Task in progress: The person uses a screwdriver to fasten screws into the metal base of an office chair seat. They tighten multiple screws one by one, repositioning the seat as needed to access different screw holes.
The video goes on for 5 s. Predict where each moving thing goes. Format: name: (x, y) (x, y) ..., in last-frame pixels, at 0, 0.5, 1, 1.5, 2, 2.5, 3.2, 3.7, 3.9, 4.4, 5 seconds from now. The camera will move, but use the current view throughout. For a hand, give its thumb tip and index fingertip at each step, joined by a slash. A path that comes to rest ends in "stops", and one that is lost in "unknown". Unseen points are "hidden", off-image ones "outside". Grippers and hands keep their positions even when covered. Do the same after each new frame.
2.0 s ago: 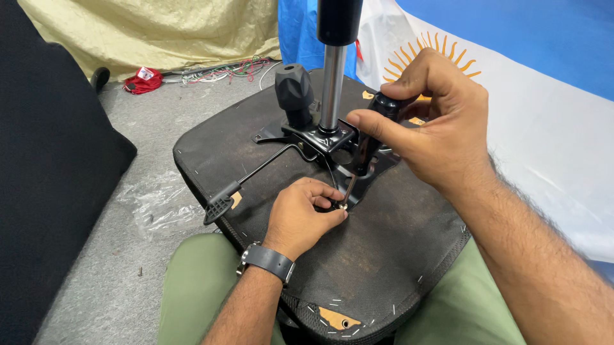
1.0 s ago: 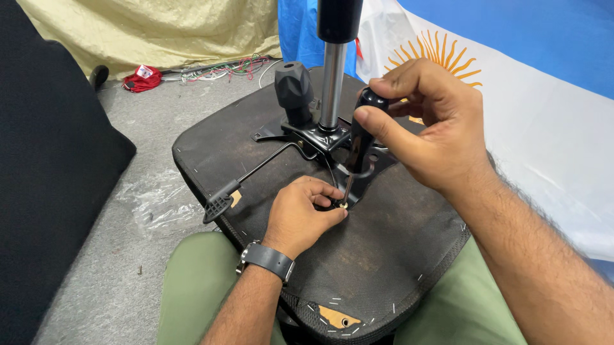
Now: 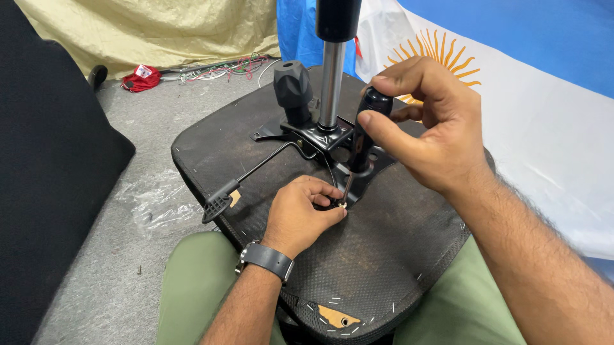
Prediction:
black-handled screwdriver: (362, 139) (358, 141) (358, 145) (359, 143) (358, 140) (356, 142) (353, 142) (351, 138) (351, 137) (359, 138) (422, 144)
left hand: (345, 215)/(339, 199) (345, 215)/(339, 200) (345, 215)/(339, 200) (338, 216)/(338, 197) (337, 216)/(338, 198) (338, 214)/(338, 196) (338, 214)/(338, 196) (337, 214)/(337, 194) (334, 212)/(340, 183) (349, 216)/(340, 191) (348, 217)/(316, 155)
right hand: (370, 123)/(388, 97) (367, 127)/(381, 106) (342, 129)/(370, 99) (346, 130)/(382, 109) (372, 122)/(393, 111) (351, 117)/(372, 101) (359, 122)/(377, 107) (353, 116)/(376, 98) (344, 115)/(365, 93) (342, 113)/(389, 93) (425, 114)/(457, 66)

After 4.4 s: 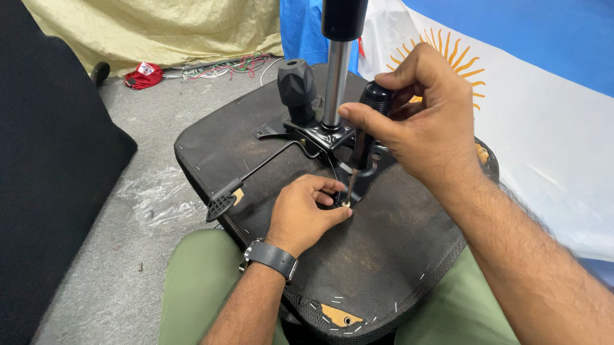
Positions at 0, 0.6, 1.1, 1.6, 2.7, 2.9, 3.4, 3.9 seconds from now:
black-handled screwdriver: (364, 137) (425, 144) (505, 188) outside outside outside (521, 214) (444, 181)
office chair seat with metal base and gas lift: (328, 195) (324, 192) (344, 195) (358, 191) (358, 191) (358, 191) (358, 191) (343, 194)
brass-colored screw: hidden hidden hidden hidden hidden hidden (482, 212) (426, 189)
left hand: (351, 215)/(342, 190) (350, 217)/(319, 154) (328, 205)/(306, 169) (598, 330)/(582, 323) outside outside/(595, 329) (486, 222)/(477, 211) (413, 205)/(387, 160)
right hand: (347, 112)/(394, 93) (429, 115)/(462, 67) (496, 149)/(476, 139) (602, 336)/(597, 312) outside outside (492, 222)/(490, 207) (437, 194)/(438, 178)

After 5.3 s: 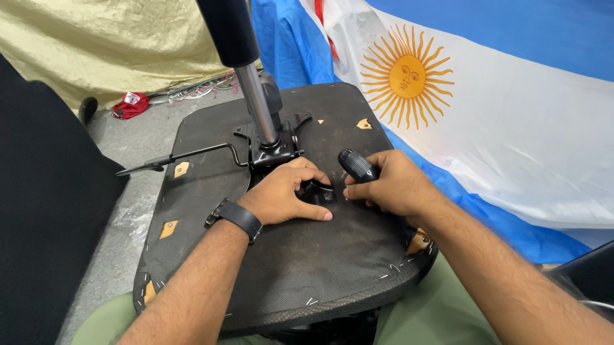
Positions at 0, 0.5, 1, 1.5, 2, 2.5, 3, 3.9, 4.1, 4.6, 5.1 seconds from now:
black-handled screwdriver: (361, 168) (341, 177) (345, 186) (342, 179) (365, 130) (375, 126) (364, 126) (356, 132) (356, 132) (358, 132) (362, 133)
brass-colored screw: (345, 189) (329, 195) (331, 200) hidden hidden hidden (330, 195) stops
left hand: (330, 219)/(329, 186) (342, 217)/(326, 187) (341, 216)/(327, 187) (338, 212)/(326, 184) (336, 201)/(327, 198) (335, 203)/(326, 197) (335, 204)/(327, 198) (335, 205)/(325, 199) (335, 204)/(326, 197) (331, 205)/(326, 195) (331, 206)/(321, 202)
right hand: (346, 196)/(350, 188) (335, 199)/(341, 182) (338, 201)/(341, 189) (335, 201)/(343, 183) (357, 146)/(351, 132) (362, 117)/(395, 67) (352, 121)/(391, 69) (351, 120)/(385, 82) (349, 125)/(369, 77) (352, 119)/(384, 91) (360, 105)/(392, 91)

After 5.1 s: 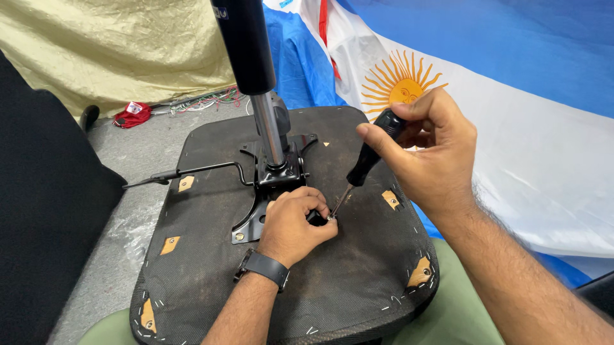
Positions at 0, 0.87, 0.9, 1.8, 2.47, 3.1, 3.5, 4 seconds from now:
black-handled screwdriver: (368, 157) (364, 156) (364, 157) (364, 155) (365, 157) (356, 158) (355, 158) (361, 157)

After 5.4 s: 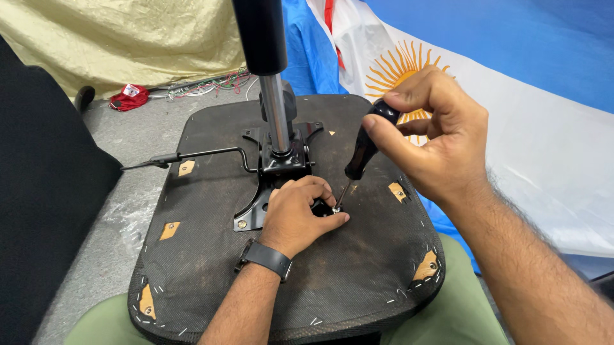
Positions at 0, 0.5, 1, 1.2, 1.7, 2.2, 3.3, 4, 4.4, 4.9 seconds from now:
right hand: (375, 124)/(400, 113) (373, 120)/(396, 113) (358, 110)/(394, 108) (376, 116)/(398, 112) (377, 122)/(398, 115) (369, 110)/(404, 109) (366, 114)/(393, 104) (379, 126)/(399, 113) (377, 127)/(396, 112) (370, 119)/(397, 106)

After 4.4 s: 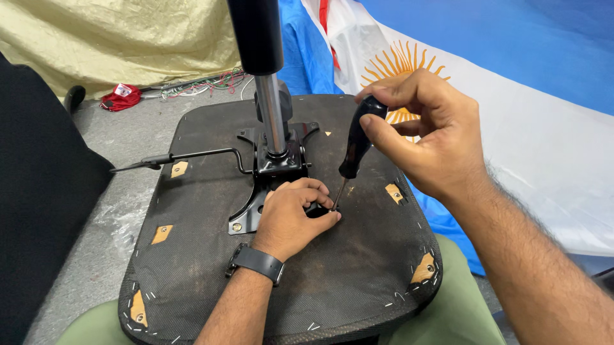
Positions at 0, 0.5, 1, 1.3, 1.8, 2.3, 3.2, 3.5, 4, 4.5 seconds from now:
right hand: (372, 128)/(391, 113) (365, 121)/(392, 107) (362, 115)/(399, 103) (367, 116)/(395, 105) (359, 118)/(387, 107) (359, 119)/(396, 107) (362, 123)/(396, 112) (365, 125)/(395, 116) (364, 134)/(395, 116) (359, 129)/(392, 112)

